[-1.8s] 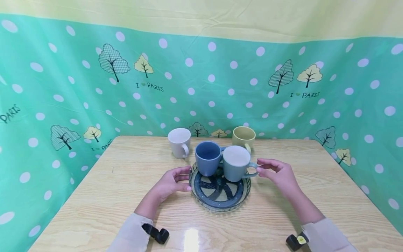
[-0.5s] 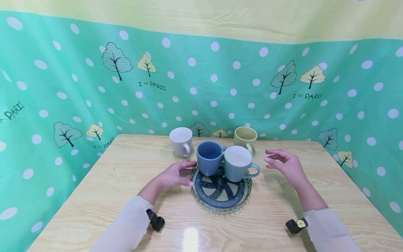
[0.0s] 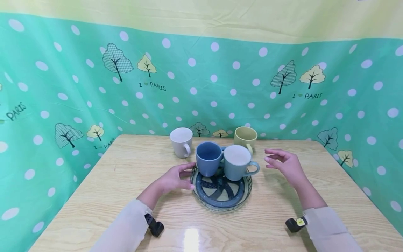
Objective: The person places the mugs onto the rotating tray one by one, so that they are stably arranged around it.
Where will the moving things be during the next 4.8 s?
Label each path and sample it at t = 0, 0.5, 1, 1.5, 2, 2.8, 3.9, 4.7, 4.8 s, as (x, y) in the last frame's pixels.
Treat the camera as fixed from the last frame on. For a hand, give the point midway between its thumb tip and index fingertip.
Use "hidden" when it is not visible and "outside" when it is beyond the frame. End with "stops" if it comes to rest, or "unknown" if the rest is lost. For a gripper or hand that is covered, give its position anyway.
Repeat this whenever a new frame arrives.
right hand: (265, 155) (263, 155) (262, 154) (257, 154) (250, 152) (253, 150) (256, 147) (260, 149) (261, 150)

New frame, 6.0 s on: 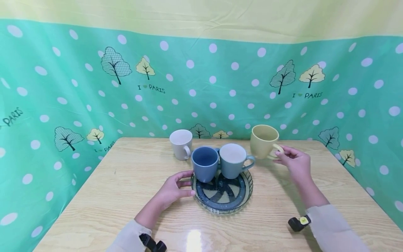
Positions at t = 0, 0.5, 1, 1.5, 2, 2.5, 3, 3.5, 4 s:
yellow mug: (264, 141) (267, 141) (270, 144) (268, 149) (262, 155) (254, 159) (250, 164) (247, 164) (244, 166)
dark blue mug: (205, 164) (205, 164) (203, 167) (203, 168) (202, 169) (203, 170) (202, 171) (202, 174) (203, 176)
light blue mug with white interior: (232, 160) (232, 160) (229, 159) (228, 158) (226, 158) (225, 158) (224, 157) (221, 157) (218, 156)
right hand: (276, 150) (281, 150) (285, 153) (285, 159) (280, 166) (270, 172) (264, 179) (259, 181) (257, 184)

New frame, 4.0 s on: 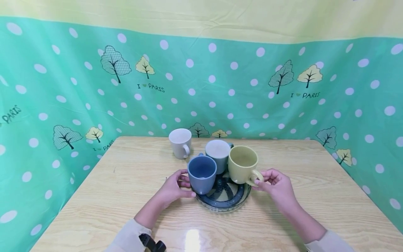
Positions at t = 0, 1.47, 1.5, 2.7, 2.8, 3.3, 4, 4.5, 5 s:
left hand: (190, 184) (192, 183) (193, 183) (192, 182) (192, 182) (191, 183) (182, 176) (175, 166) (179, 158)
right hand: (255, 182) (251, 177) (251, 177) (251, 176) (251, 176) (251, 178) (258, 169) (249, 169) (246, 171)

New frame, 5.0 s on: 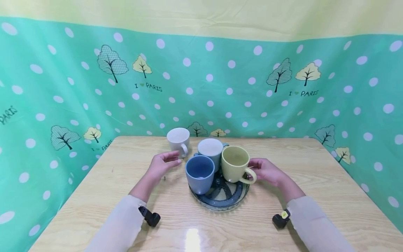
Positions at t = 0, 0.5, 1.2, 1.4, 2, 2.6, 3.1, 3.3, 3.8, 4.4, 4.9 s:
yellow mug: (235, 164) (237, 167) (237, 168) (238, 168) (237, 166) (236, 166) (236, 166) (237, 167) (238, 171) stops
white mug: (178, 141) (178, 141) (179, 141) (179, 141) (178, 145) (177, 145) (174, 145) (171, 144) (170, 147) (168, 156) (170, 164)
dark blue mug: (200, 174) (199, 171) (199, 169) (199, 169) (199, 172) (199, 172) (199, 172) (199, 170) (199, 167) (199, 167) (201, 163)
light blue mug with white interior: (210, 151) (214, 152) (216, 152) (216, 152) (214, 151) (213, 152) (213, 152) (216, 152) (219, 153) stops
left hand: (177, 158) (182, 155) (183, 156) (181, 156) (166, 151) (163, 150) (158, 151) (155, 151) (152, 153) (148, 160) (149, 165)

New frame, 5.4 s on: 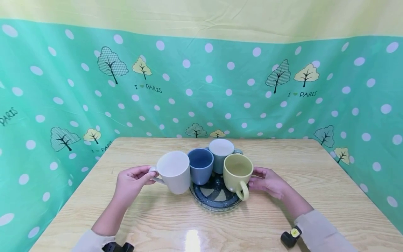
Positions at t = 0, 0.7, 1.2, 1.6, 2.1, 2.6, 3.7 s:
white mug: (174, 172) (181, 176) (194, 177) (206, 178) (213, 182) (216, 185) (215, 186)
left hand: (151, 171) (157, 177) (170, 177) (183, 177) (190, 182) (193, 184) (190, 180)

